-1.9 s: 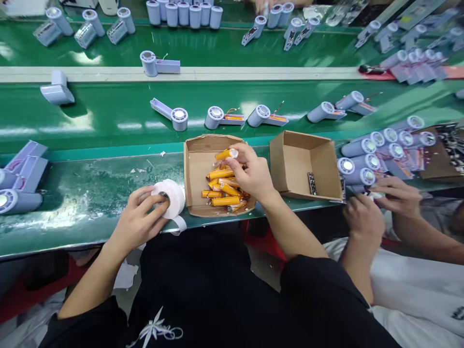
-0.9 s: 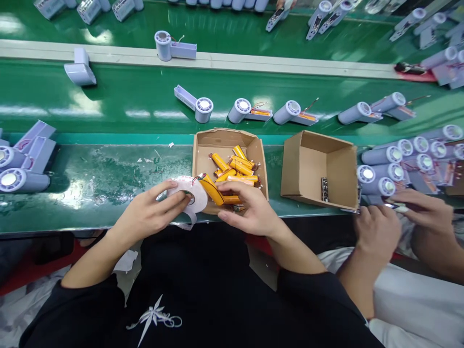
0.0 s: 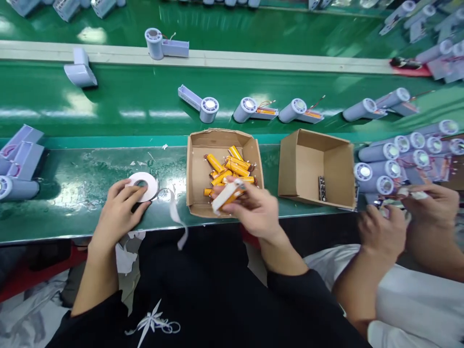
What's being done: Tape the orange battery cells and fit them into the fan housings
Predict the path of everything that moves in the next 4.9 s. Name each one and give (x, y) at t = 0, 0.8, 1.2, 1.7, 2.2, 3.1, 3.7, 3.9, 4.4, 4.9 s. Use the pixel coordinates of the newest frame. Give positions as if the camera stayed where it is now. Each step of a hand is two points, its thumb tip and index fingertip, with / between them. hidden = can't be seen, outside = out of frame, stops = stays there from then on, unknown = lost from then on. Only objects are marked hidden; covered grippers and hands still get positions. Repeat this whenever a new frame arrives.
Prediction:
orange battery cell: (227, 195) (207, 204) (210, 210) (209, 206) (205, 207) (223, 178) (198, 107) (197, 110) (201, 113) (204, 116)
lavender fan housing: (202, 105) (202, 105) (202, 105) (227, 100) (232, 95) (179, 111) (188, 114) (192, 116) (194, 114) (194, 111)
left hand: (150, 201)/(155, 187) (203, 194)/(218, 191) (231, 205)/(245, 200) (239, 105)/(215, 103) (235, 114)/(226, 104) (172, 115)/(175, 114) (184, 104)/(185, 104) (187, 105)/(187, 107) (189, 103)/(194, 102) (141, 194)/(146, 183)
right hand: (227, 202)/(227, 176) (204, 216)/(199, 182) (201, 217)/(205, 213) (205, 219)/(203, 196) (202, 219)/(197, 197) (220, 191)/(222, 164) (196, 117)/(190, 100) (198, 120)/(192, 105) (196, 125)/(193, 118) (210, 122)/(211, 118)

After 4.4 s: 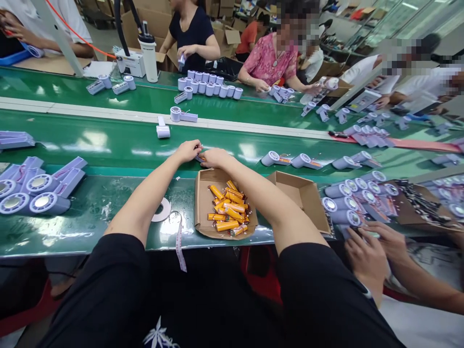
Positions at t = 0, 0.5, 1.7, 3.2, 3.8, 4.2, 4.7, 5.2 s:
white tape roll: (161, 209) (155, 209) (165, 200) (177, 227) (142, 210) stops
orange battery cell: (205, 157) (208, 160) (245, 157) stops
lavender fan housing: (201, 158) (201, 156) (247, 157) stops
orange battery cell: hidden hidden (214, 190) (276, 176) (250, 197) (238, 199) (235, 202) (206, 148)
lavender fan housing: (162, 128) (162, 128) (162, 128) (162, 128) (162, 128) (209, 131) (188, 150) (186, 151)
left hand: (198, 151)/(201, 150) (156, 216)/(161, 207) (167, 213)/(171, 208) (176, 237)/(181, 229) (185, 142)/(180, 141) (198, 144)/(198, 138) (177, 154)/(179, 154) (186, 146)/(187, 145)
right hand: (202, 165)/(199, 161) (212, 164)/(213, 161) (212, 193)/(215, 186) (265, 181)/(271, 170) (247, 200)/(256, 197) (228, 209)/(231, 198) (231, 208)/(230, 198) (202, 152)/(206, 142)

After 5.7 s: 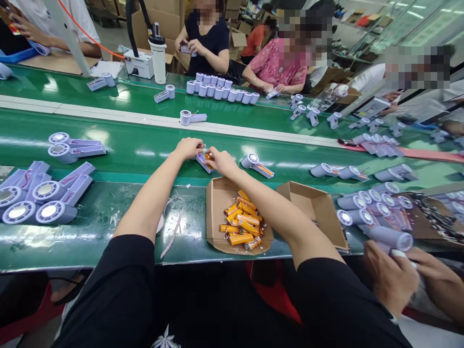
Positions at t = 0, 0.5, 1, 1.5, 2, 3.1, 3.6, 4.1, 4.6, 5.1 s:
white tape roll: (160, 222) (160, 222) (160, 222) (160, 222) (153, 223) (156, 223) (172, 229) (190, 235) (211, 242) (212, 242)
orange battery cell: (208, 156) (209, 159) (218, 163) (223, 163) (226, 165) (272, 179) stops
lavender fan housing: (202, 159) (207, 160) (212, 164) (219, 162) (219, 160) (259, 166) stops
orange battery cell: hidden hidden hidden hidden hidden hidden (229, 213) (226, 227) (227, 238) (238, 234)
left hand: (201, 150)/(201, 149) (203, 151)/(206, 149) (210, 153)/(212, 152) (214, 151)/(215, 149) (153, 219)/(155, 211) (158, 235)/(164, 227) unknown
right hand: (205, 162)/(207, 153) (203, 164)/(203, 159) (217, 166)/(212, 159) (225, 163)/(222, 159) (227, 169)/(229, 168) (222, 264)/(220, 258) (228, 211)/(226, 211) (232, 213)/(228, 217) (244, 221)/(237, 227) (241, 243)/(229, 219)

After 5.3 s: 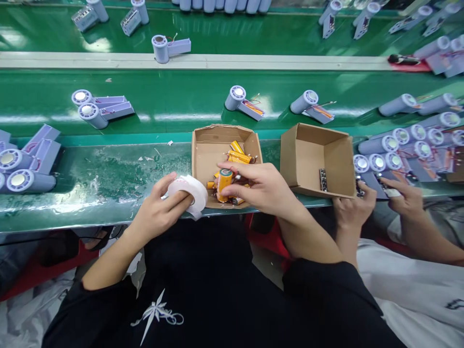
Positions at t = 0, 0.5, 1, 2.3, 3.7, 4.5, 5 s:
white tape roll: (188, 194) (195, 193) (180, 195) (148, 185) stops
orange battery cell: (224, 185) (225, 175) (242, 169) (260, 165) (181, 120) (189, 124) (206, 121)
lavender fan housing: (103, 113) (103, 113) (103, 113) (141, 111) (169, 122) (178, 123) (194, 119)
left hand: (180, 201)/(193, 202) (188, 199)/(207, 201) (183, 207)/(190, 203) (144, 115)/(144, 119) (158, 109)/(162, 109) (170, 115)/(172, 115) (174, 166)/(178, 156)
right hand: (218, 191)/(210, 168) (211, 177)/(212, 159) (240, 159)/(246, 152) (254, 161)/(268, 150) (169, 126)/(166, 120) (179, 133)/(179, 132) unknown

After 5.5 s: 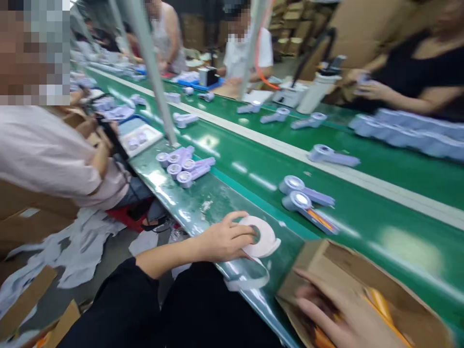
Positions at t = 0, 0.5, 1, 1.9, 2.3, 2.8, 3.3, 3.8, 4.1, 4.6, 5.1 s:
white tape roll: (255, 236) (251, 256) (249, 237) (301, 272) (254, 270) (239, 235) stops
orange battery cell: hidden hidden (391, 304) outside hidden outside outside (396, 256) (321, 203) (326, 202) (333, 213)
lavender fan housing: (303, 189) (303, 189) (303, 189) (303, 189) (303, 189) (363, 207) (300, 192) (285, 196) (292, 201) (302, 206) (307, 206)
left hand: (249, 252)/(252, 246) (242, 252)/(253, 264) (246, 249)/(255, 253) (278, 275)/(323, 297) (253, 286)/(268, 288) (312, 199)/(343, 203) (275, 185)/(283, 191) (280, 193)/(283, 194) (280, 197)/(286, 197) (291, 198)/(295, 198) (304, 197)/(304, 194)
right hand: (295, 294)/(280, 276) (254, 307)/(257, 301) (352, 299)/(364, 302) (376, 310)/(363, 272) outside (351, 310)/(355, 297) outside (379, 252)/(399, 243) (313, 201)/(315, 190) (319, 201)/(323, 194) (314, 207)/(320, 200)

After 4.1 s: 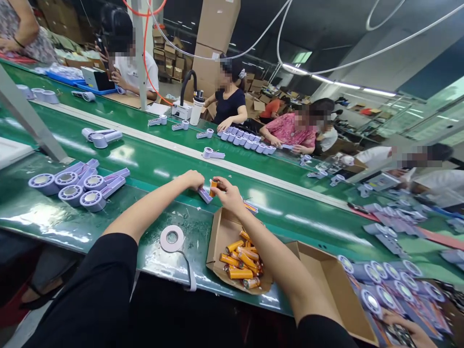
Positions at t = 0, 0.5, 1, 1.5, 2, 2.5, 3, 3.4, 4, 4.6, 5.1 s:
white tape roll: (172, 238) (172, 238) (172, 238) (172, 238) (172, 238) (172, 238) (171, 238) (197, 249) (196, 245) (198, 250) (202, 251)
orange battery cell: (214, 188) (218, 187) (220, 193) (222, 194) (233, 197) (249, 203) (272, 210) stops
lavender fan housing: (203, 192) (209, 194) (212, 193) (216, 194) (220, 193) (226, 192) (266, 206) stops
orange battery cell: hidden hidden hidden hidden hidden hidden hidden hidden hidden (237, 242) (228, 239)
left hand: (196, 192)/(200, 191) (202, 191)/(205, 190) (209, 187)/(209, 185) (213, 189)/(214, 187) (218, 188)/(217, 187) (219, 192)/(221, 184) (165, 249)/(168, 245) (192, 275)/(198, 256) (186, 254)/(200, 253) (187, 260)/(200, 259) (195, 262)/(204, 260)
right hand: (212, 188)/(212, 181) (215, 187)/(217, 182) (215, 192)/(217, 187) (217, 195)/(218, 190) (221, 198)/(219, 188) (230, 195)/(227, 191) (234, 229)/(230, 235) (209, 294)/(212, 307) (248, 252)/(238, 244) (248, 240)/(237, 233) (226, 243)/(226, 232)

